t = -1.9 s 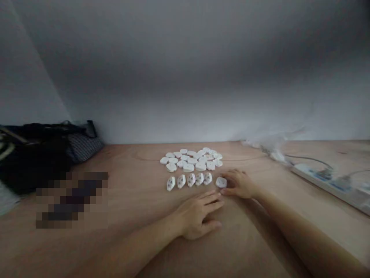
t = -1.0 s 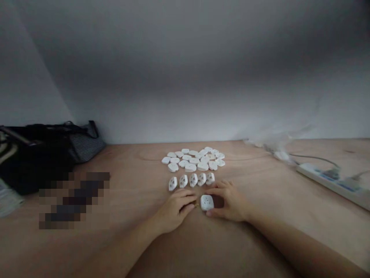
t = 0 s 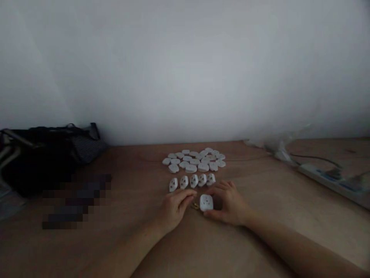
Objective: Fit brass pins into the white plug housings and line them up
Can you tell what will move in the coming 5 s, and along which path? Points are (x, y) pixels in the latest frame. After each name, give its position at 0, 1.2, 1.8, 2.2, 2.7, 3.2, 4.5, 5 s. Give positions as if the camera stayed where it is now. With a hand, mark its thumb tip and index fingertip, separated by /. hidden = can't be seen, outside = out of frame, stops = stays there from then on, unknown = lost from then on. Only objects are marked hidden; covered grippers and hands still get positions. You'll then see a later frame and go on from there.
white plug housing: (206, 202) (204, 204) (204, 204) (212, 195) (209, 199) (207, 202) (201, 207) (192, 195)
left hand: (192, 197)/(198, 196) (200, 207)/(199, 197) (199, 199)/(202, 196) (197, 207)/(199, 205) (192, 200)/(197, 196) (194, 197)/(194, 201) (204, 225)/(204, 196) (195, 204)/(192, 186)
right hand: (207, 214)/(206, 199) (203, 216)/(202, 199) (202, 220)/(200, 197) (210, 204)/(210, 188) (209, 211)/(208, 194) (208, 214)/(205, 196) (200, 223)/(200, 192) (203, 216)/(199, 201)

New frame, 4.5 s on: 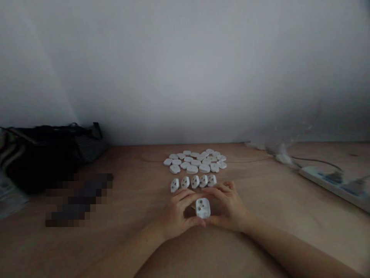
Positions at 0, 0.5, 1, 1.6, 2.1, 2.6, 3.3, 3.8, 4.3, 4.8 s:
white plug housing: (203, 208) (194, 195) (200, 205) (200, 207) (201, 206) (201, 204) (215, 185) (221, 181) stops
left hand: (207, 226)/(206, 197) (197, 205)/(194, 187) (202, 217)/(202, 197) (204, 220)/(203, 200) (205, 220)/(203, 200) (206, 217)/(203, 198) (205, 220)/(200, 198) (204, 225)/(206, 202) (201, 225)/(204, 202) (199, 224)/(203, 202)
right hand: (202, 224)/(202, 193) (205, 217)/(201, 202) (213, 212)/(206, 204) (215, 197)/(212, 200) (212, 207)/(206, 210) (208, 216)/(203, 188) (216, 193)/(214, 180) (221, 185)/(218, 173) (216, 215)/(206, 197) (214, 223)/(203, 198)

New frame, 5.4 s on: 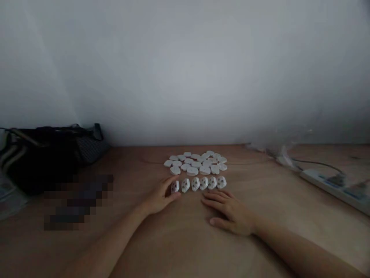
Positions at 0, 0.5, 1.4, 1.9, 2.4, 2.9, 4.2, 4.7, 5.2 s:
white plug housing: (175, 187) (192, 201) (185, 188) (175, 189) stops
white plug housing: (186, 185) (186, 185) (186, 185) (186, 185) (186, 183) (207, 202) (184, 187) stops
left hand: (180, 192)/(181, 177) (196, 211)/(194, 193) (190, 197)/(184, 184) (178, 197)/(180, 182) (188, 191)/(192, 176) (211, 215)/(206, 195) (191, 195)/(190, 180) (191, 194)/(189, 180) (193, 191)/(194, 176)
right hand: (212, 225)/(201, 201) (212, 221)/(203, 200) (213, 220)/(205, 199) (213, 222)/(204, 205) (213, 222)/(206, 206) (220, 207)/(210, 198) (218, 212)/(205, 207) (217, 212)/(206, 209) (217, 213)/(207, 210)

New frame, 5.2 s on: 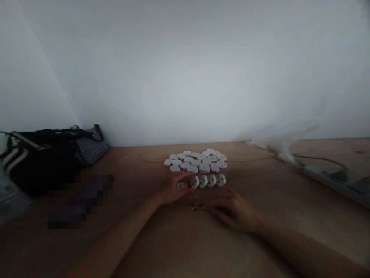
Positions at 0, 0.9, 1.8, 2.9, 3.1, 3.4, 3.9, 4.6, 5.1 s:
white plug housing: (195, 182) (182, 198) (191, 181) (192, 186) stops
white plug housing: (203, 181) (203, 181) (203, 181) (203, 181) (203, 181) (203, 181) (209, 198) (207, 203) (208, 204)
left hand: (192, 190)/(193, 175) (184, 209)/(182, 190) (197, 189)/(197, 175) (189, 198)/(190, 193) (191, 218)/(196, 207) (193, 226)/(201, 210) (188, 214)/(193, 205) (187, 214)/(193, 208) (188, 215)/(194, 209)
right hand: (216, 212)/(206, 210) (215, 212)/(205, 209) (215, 214)/(205, 210) (215, 198)/(207, 191) (205, 187)/(202, 174) (202, 187)/(200, 175) (209, 209)/(207, 192) (208, 217)/(200, 197) (212, 217)/(211, 201)

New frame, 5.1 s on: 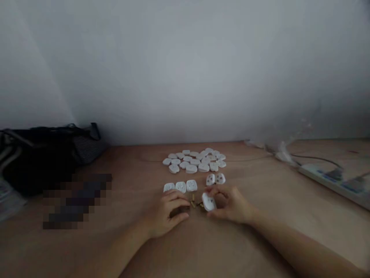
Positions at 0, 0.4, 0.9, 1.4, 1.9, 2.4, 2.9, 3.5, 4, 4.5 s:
white plug housing: (208, 202) (209, 203) (208, 201) (203, 180) (203, 185) stops
white plug housing: (210, 179) (210, 179) (210, 179) (210, 179) (210, 179) (216, 185) (214, 201) (218, 197) (216, 181) (214, 184)
left hand: (188, 214)/(193, 208) (188, 214)/(193, 209) (193, 211)/(196, 208) (194, 213)/(197, 197) (190, 207)/(190, 192) (191, 208)/(191, 192) (194, 221)/(199, 203) (193, 219)/(199, 204) (191, 213)/(193, 195) (191, 213)/(192, 195)
right hand: (211, 215)/(211, 200) (211, 217)/(216, 206) (209, 212)/(205, 193) (203, 187)/(201, 176) (209, 187)/(207, 174) (218, 192)/(212, 179) (218, 213)/(208, 196) (222, 209)/(215, 193) (216, 190)/(214, 177) unknown

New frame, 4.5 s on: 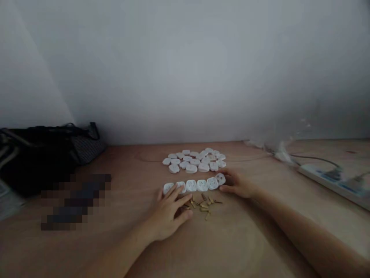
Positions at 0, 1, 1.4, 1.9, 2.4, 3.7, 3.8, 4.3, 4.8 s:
white plug housing: hidden (221, 198) (224, 190) (229, 182) (225, 182) stops
white plug housing: (168, 188) (168, 188) (168, 188) (168, 188) (168, 188) (168, 188) (168, 188) (172, 188) (191, 196)
left hand: (192, 213)/(193, 195) (190, 207)/(188, 187) (187, 205)/(187, 187) (189, 209)/(187, 189) (191, 221)/(190, 191) (196, 240)/(203, 207) (197, 240)/(203, 208) (174, 193)/(176, 180) (190, 204)/(189, 182)

